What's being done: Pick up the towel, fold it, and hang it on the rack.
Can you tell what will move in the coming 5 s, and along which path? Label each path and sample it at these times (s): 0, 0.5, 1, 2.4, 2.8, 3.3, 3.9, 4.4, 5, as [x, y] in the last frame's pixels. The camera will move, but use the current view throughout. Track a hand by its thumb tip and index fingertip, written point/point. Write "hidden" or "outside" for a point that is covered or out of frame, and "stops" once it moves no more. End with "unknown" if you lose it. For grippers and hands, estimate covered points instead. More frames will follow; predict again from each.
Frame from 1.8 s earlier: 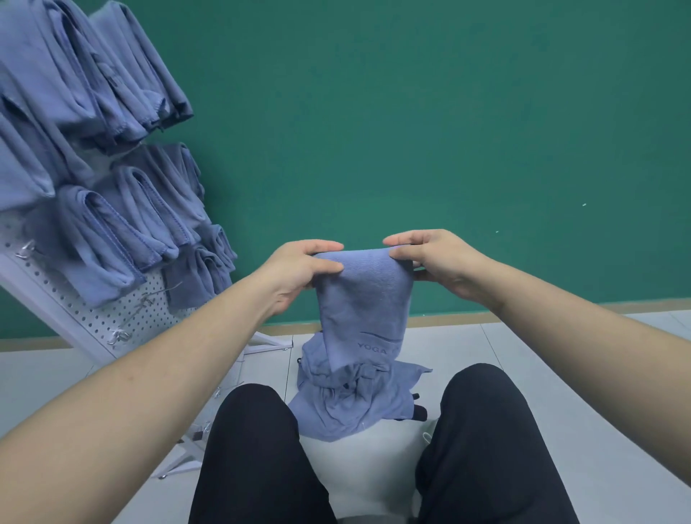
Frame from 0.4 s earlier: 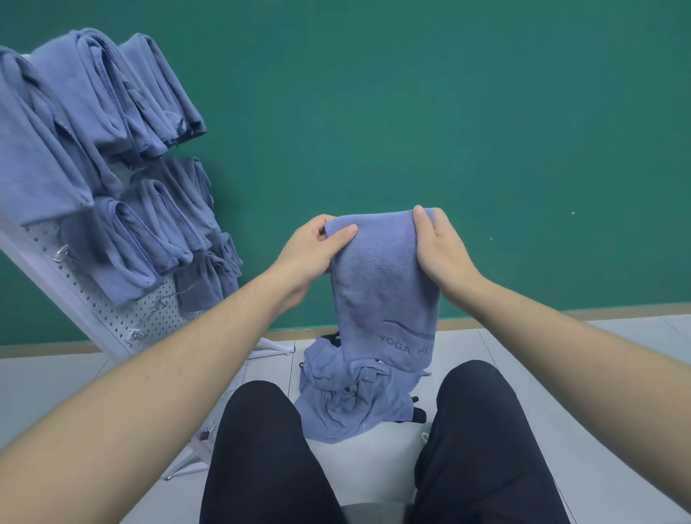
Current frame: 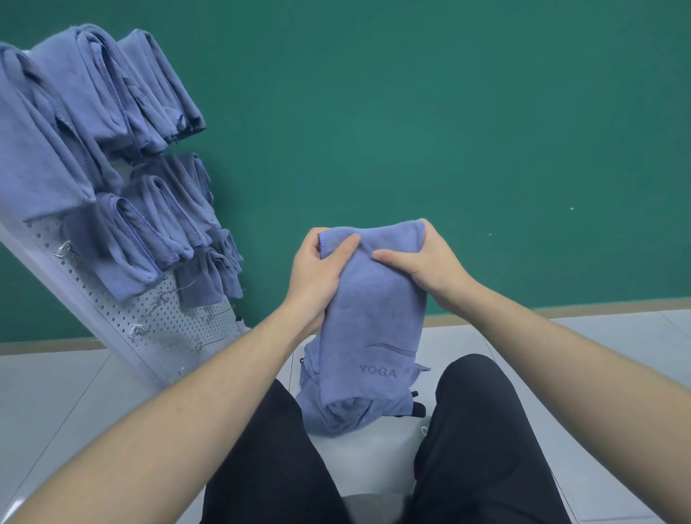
blue towel: [370, 311] [360, 313] [373, 330] [364, 317] [345, 316] [330, 329] [297, 312] [257, 304] [206, 286]
left hand: [356, 238]/[346, 242] [359, 258]/[338, 274] [366, 268]/[356, 273] [325, 241]/[344, 248] [286, 262]/[304, 264] [274, 322]/[281, 313] [288, 306]/[285, 310] [242, 296]/[242, 304] [174, 281]/[181, 279]
right hand: [372, 255]/[391, 238] [379, 265]/[407, 267] [379, 270]/[395, 275] [351, 320]/[365, 308] [361, 308]/[358, 320] [324, 308]/[333, 290] [302, 297]/[302, 283] [256, 290]/[262, 292] [189, 264]/[192, 273]

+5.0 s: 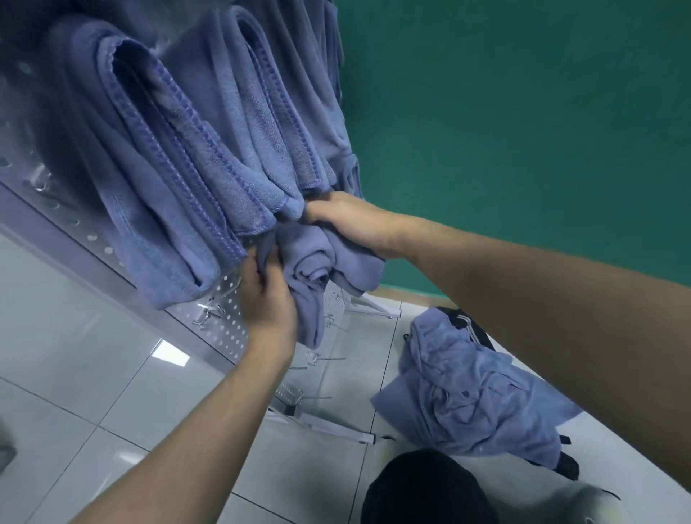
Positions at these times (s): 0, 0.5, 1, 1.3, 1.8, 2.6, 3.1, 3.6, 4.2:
blue towel: [318, 270] [296, 276] [287, 282] [303, 295] stops
blue towel: [470, 387] [470, 387] [470, 387] [470, 387] [470, 387] [470, 377] [476, 384] [513, 371] [538, 351]
left hand: [269, 243]/[279, 241] [247, 251]/[249, 250] [283, 286]/[282, 299] [344, 333]/[343, 350] [470, 331]/[467, 342] [464, 374]/[456, 359] [459, 373]/[451, 373] [472, 331]/[469, 331] [528, 340]/[533, 311]
right hand: [295, 218]/[299, 233] [305, 233]/[289, 236] [302, 293]/[307, 282] [375, 322]/[372, 315] [534, 348]/[524, 348] [501, 374]/[496, 355] [505, 380]/[508, 379] [549, 344]/[568, 352] [618, 328]/[608, 314]

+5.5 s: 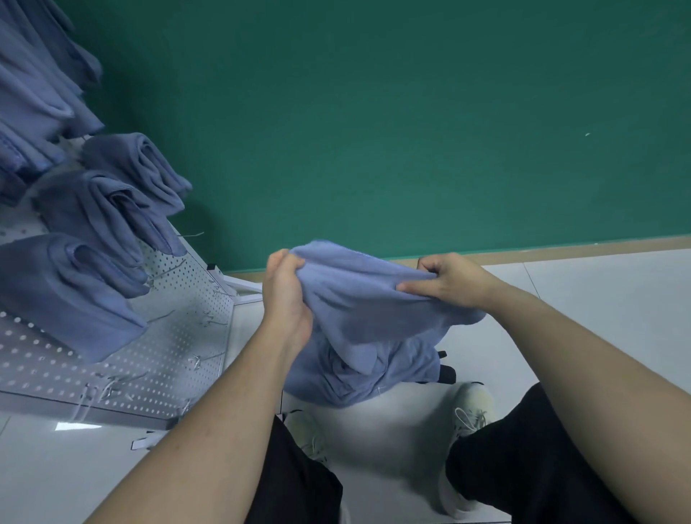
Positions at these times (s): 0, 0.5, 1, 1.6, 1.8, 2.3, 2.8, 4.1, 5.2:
blue towel: [367, 303] [366, 308] [384, 298] [385, 298] [384, 302] [376, 309] [375, 309] [369, 305] [395, 290]
left hand: [303, 263]/[298, 255] [292, 272]/[293, 250] [309, 269]/[311, 251] [341, 262]/[326, 247] [355, 261]/[350, 256] [369, 262]/[368, 262] [365, 262]/[368, 263] [350, 242]/[350, 254] [347, 252]/[348, 261]
right hand: [397, 286]/[436, 284] [428, 265]/[452, 274] [448, 234]/[452, 239] [426, 247]/[440, 245] [404, 247]/[418, 252] [377, 264]/[385, 265] [377, 262]/[368, 265] [379, 280]/[390, 268] [429, 252]/[449, 251]

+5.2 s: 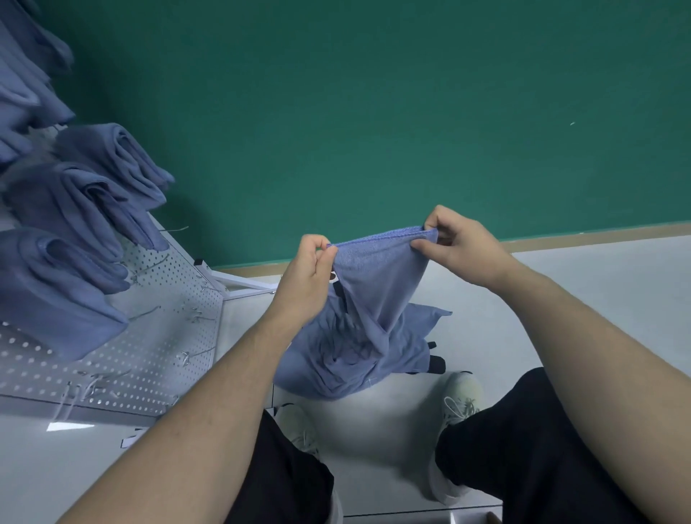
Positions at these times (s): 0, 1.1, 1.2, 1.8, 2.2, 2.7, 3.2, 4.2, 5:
blue towel: [380, 281] [410, 192] [422, 185] [443, 152] [430, 227] [389, 266] [334, 268] [336, 287] [273, 256]
left hand: [332, 244]/[333, 253] outside outside outside outside [266, 167]/[298, 139] [281, 204]/[270, 175] [332, 265]/[306, 253] [270, 251]/[266, 267]
right hand: [414, 242]/[434, 241] [518, 12]/outside outside unknown

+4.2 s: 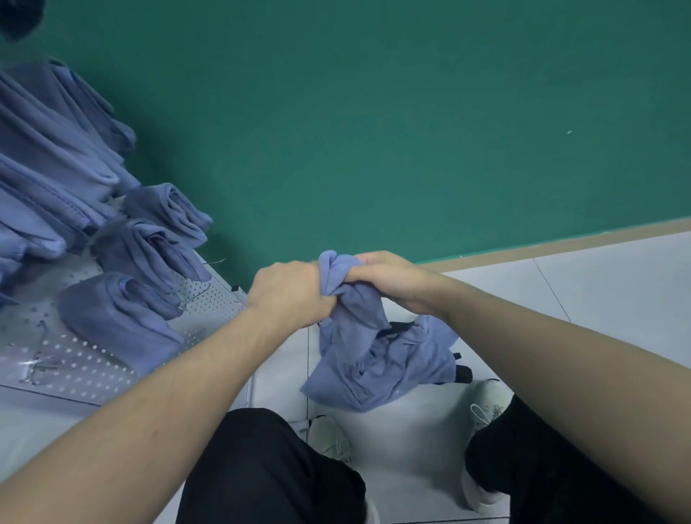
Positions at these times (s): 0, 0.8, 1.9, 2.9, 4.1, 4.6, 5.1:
blue towel: [348, 303] [296, 280] [346, 301] [313, 259] [422, 291] [377, 328] [374, 294]
left hand: [342, 284]/[321, 275] [292, 276]/[289, 289] [349, 216]/[353, 225] [241, 130]/[265, 101] [342, 213]/[376, 196] [304, 166]/[302, 155] [319, 233]/[359, 223]
right hand: [345, 281]/[337, 288] [384, 300]/[378, 301] [363, 200]/[353, 196] [408, 89]/[379, 118] [374, 40]/[355, 62] [363, 221]/[353, 235] [358, 144]/[354, 152]

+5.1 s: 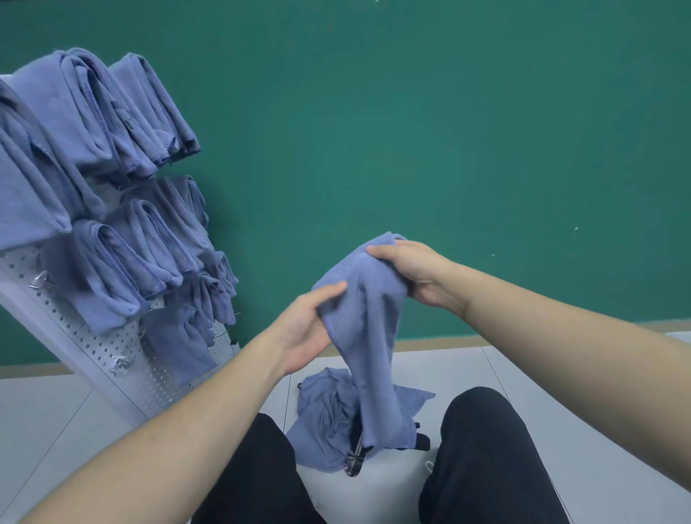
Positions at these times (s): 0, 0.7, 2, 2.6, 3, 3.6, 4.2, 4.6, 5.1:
blue towel: [367, 319] [368, 328] [374, 334] [370, 339] [368, 337] [374, 323] [368, 339] [366, 350] [371, 353]
left hand: [348, 285]/[362, 285] [344, 273]/[358, 277] [340, 287]/[336, 282] [346, 306]/[347, 280] [341, 290]/[339, 293] [334, 266]/[334, 273] [345, 299]/[337, 296] [353, 308]/[344, 313] [359, 309]/[362, 311]
right hand: [366, 252]/[364, 254] [370, 265]/[365, 269] [392, 268]/[408, 268] [391, 276]/[386, 285] [393, 293]/[395, 289] [396, 253]/[403, 275] [370, 300]/[381, 290] [377, 304]/[396, 305] [368, 298]/[384, 314]

